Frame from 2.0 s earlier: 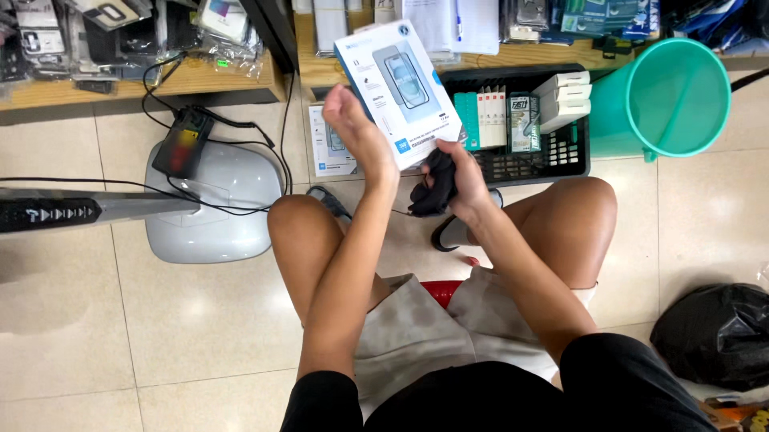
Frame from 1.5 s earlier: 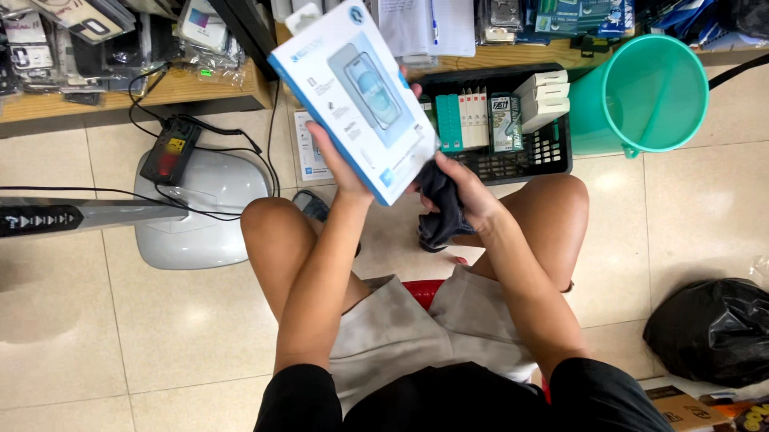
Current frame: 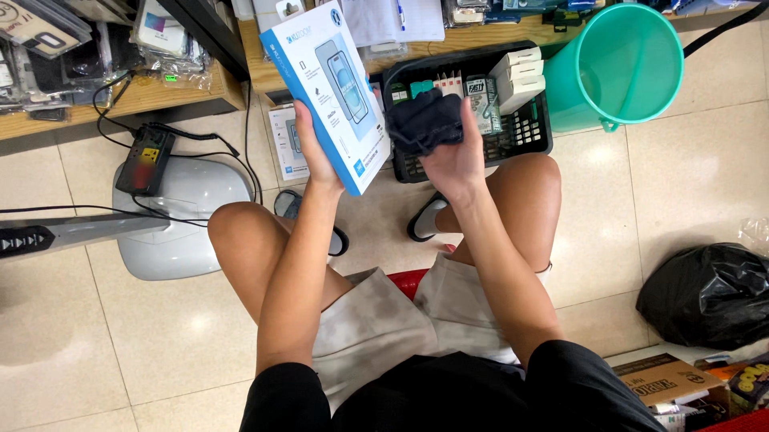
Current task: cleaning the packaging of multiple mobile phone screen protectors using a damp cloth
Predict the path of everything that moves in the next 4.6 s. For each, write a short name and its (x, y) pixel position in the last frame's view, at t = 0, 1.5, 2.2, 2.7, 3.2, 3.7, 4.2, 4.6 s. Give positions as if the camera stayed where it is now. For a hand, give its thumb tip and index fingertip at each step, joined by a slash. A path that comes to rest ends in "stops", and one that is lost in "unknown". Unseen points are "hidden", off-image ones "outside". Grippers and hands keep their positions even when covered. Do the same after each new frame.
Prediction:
dark cleaning cloth: (425, 121) (376, 143) (486, 95) (427, 137) (418, 115) (480, 62) (404, 151) (382, 164)
white and blue screen protector box: (329, 96) (390, 104) (408, 148) (344, 83) (372, 108) (408, 141) (350, 89) (348, 101)
left hand: (293, 106)/(343, 63) (349, 100)/(391, 83) (360, 137)/(417, 138) (293, 70)/(313, 56) (379, 107)/(341, 85) (410, 149)/(391, 109) (339, 96)/(343, 84) (324, 87)/(359, 74)
right hand: (470, 99)/(434, 95) (378, 173)/(374, 117) (522, 71)/(487, 70) (403, 130)/(415, 105) (390, 120)/(401, 122) (498, 72)/(468, 61) (384, 170)/(387, 146) (372, 170)/(372, 141)

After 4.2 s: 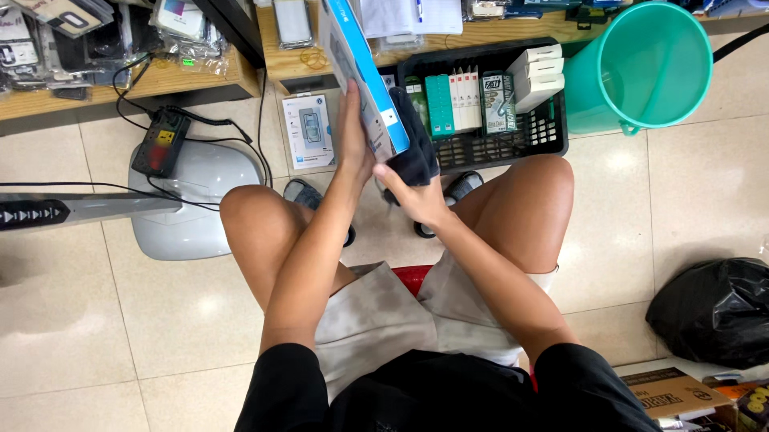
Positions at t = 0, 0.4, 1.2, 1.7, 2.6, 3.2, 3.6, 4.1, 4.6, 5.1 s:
dark cleaning cloth: (415, 144) (391, 156) (462, 78) (485, 84) (453, 131) (458, 100) (447, 125) (438, 116) (453, 122) (398, 116)
white and blue screen protector box: (363, 78) (361, 90) (427, 154) (367, 109) (407, 128) (396, 118) (382, 161) (386, 170) (345, 105) (324, 84)
left hand: (352, 85)/(357, 73) (337, 75)/(373, 64) (415, 144)/(443, 145) (313, 106)/(356, 87) (408, 131)/(392, 114) (397, 125)/(375, 107) (401, 146)/(386, 156) (402, 144)/(387, 154) (331, 66)/(340, 93) (273, 76)/(316, 100)
right hand: (392, 162)/(398, 138) (381, 161)/(381, 131) (463, 93)/(464, 51) (532, 75)/(495, 55) (446, 86)/(451, 104) (461, 95)/(453, 59) (437, 97)/(435, 111) (450, 93)/(443, 107) (457, 91)/(464, 117) (376, 124)/(403, 91)

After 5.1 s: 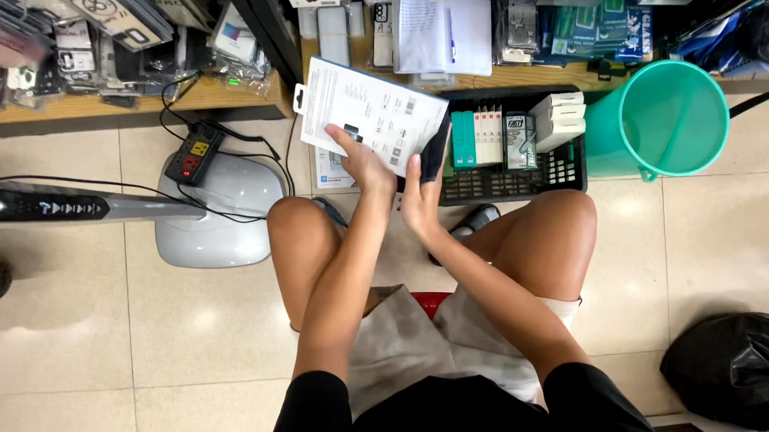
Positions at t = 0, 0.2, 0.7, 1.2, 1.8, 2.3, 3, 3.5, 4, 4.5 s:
dark cleaning cloth: (434, 150) (411, 182) (420, 203) (440, 176) (423, 190) (365, 228) (354, 215) (385, 192) (403, 203) (432, 221)
white and blue screen protector box: (373, 116) (359, 108) (378, 103) (394, 100) (392, 91) (335, 171) (331, 158) stops
white and blue screen protector box: (392, 134) (392, 134) (392, 134) (392, 134) (392, 134) (392, 134) (392, 134) (387, 135) (370, 132) (366, 131)
left hand: (329, 106)/(357, 130) (314, 99)/(349, 119) (327, 104)/(363, 90) (396, 105)/(403, 97) (371, 106)/(342, 84) (433, 139)/(414, 111) (399, 88)/(408, 85) (419, 112)/(410, 94) (401, 103)/(383, 91) (315, 131)/(367, 89)
right hand: (413, 155)/(441, 127) (398, 191)/(426, 155) (425, 169)/(428, 152) (434, 158)/(427, 137) (430, 153)/(427, 169) (357, 199)/(362, 213) (358, 186)/(363, 196) (400, 169)/(397, 182) (402, 159)/(402, 164) (424, 166)/(413, 178)

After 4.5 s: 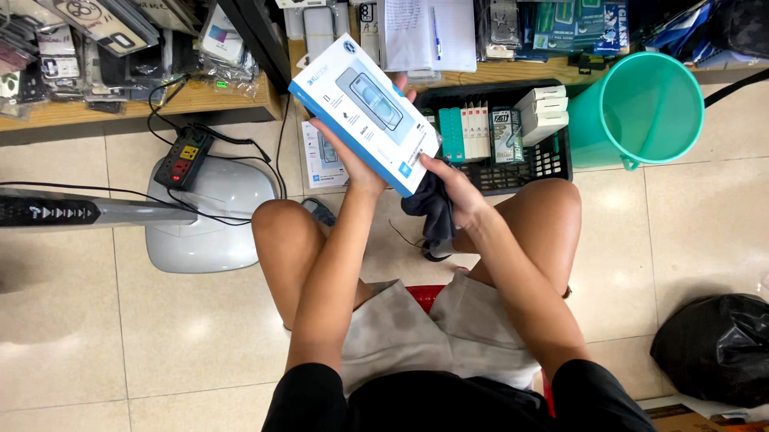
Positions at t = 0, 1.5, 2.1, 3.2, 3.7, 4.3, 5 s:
dark cleaning cloth: (430, 206) (479, 139) (427, 160) (410, 152) (495, 97) (470, 143) (509, 93)
white and blue screen protector box: (364, 114) (404, 139) (384, 128) (412, 125) (451, 177) (401, 99) (441, 156)
left hand: (311, 116)/(362, 74) (361, 106)/(401, 102) (345, 93)/(383, 90) (387, 115)/(417, 109) (439, 149)/(463, 144) (345, 82)/(364, 77) (444, 158)/(424, 117)
right hand: (421, 150)/(410, 164) (515, 122)/(491, 119) (426, 175)/(410, 150) (407, 188)/(402, 138) (531, 94)/(515, 97) (448, 136)/(455, 110) (495, 97)/(491, 101)

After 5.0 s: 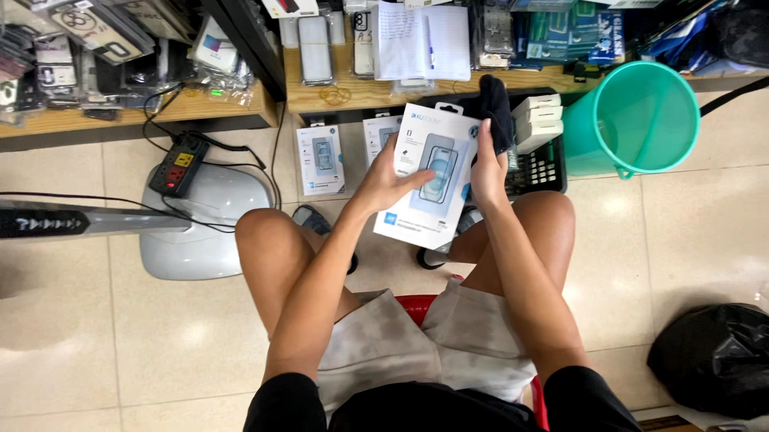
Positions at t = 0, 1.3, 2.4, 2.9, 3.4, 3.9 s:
dark cleaning cloth: (496, 113) (401, 176) (439, 174) (449, 164) (497, 126) (488, 127)
white and blue screen protector box: (428, 175) (387, 139) (366, 125) (382, 125) (428, 176) (435, 145)
left hand: (433, 176)/(414, 135) (366, 128)/(389, 121) (318, 129)/(356, 108) (382, 122)/(361, 112) (424, 181)/(415, 156) (422, 169)/(403, 159)
right hand: (482, 117)/(480, 119) (402, 198)/(387, 152) (458, 153)/(445, 149) (427, 157)/(434, 135) (488, 106)/(483, 99) (492, 129)/(483, 102)

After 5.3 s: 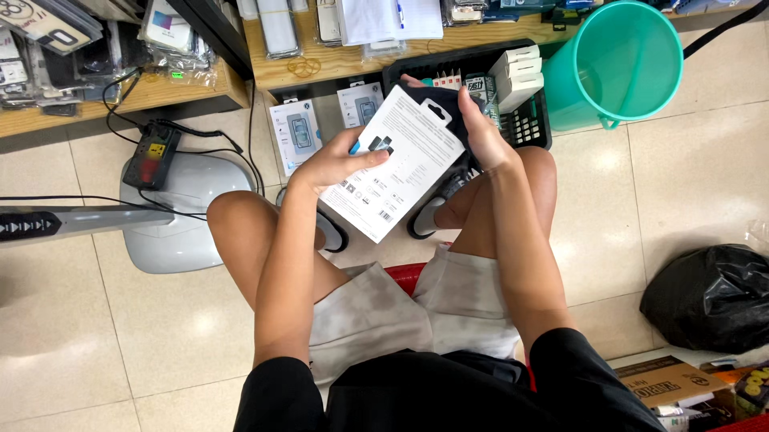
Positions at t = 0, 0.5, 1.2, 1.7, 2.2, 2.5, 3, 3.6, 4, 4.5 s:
dark cleaning cloth: (449, 110) (453, 104) (381, 143) (378, 129) (398, 94) (448, 71) (417, 125) (419, 146) (396, 161) (367, 127)
white and blue screen protector box: (393, 162) (339, 88) (342, 76) (346, 100) (348, 104) (394, 108) (371, 78) (332, 65) (346, 75) (356, 77)
left hand: (395, 157)/(390, 152) (332, 82)/(336, 84) (304, 85)/(319, 76) (312, 119)/(346, 120) (328, 123)/(352, 101) (353, 117)/(389, 110) (351, 82)/(340, 95) (309, 65)/(332, 59) (321, 78)/(304, 62) (312, 75)/(339, 70)
right hand: (434, 70)/(430, 98) (490, 80)/(468, 74) (345, 180)/(336, 135) (357, 154)/(376, 103) (389, 117)/(410, 61) (473, 67)/(458, 74) (384, 118)/(394, 101) (431, 105)/(422, 100) (394, 119)/(396, 123) (365, 125)/(358, 105)

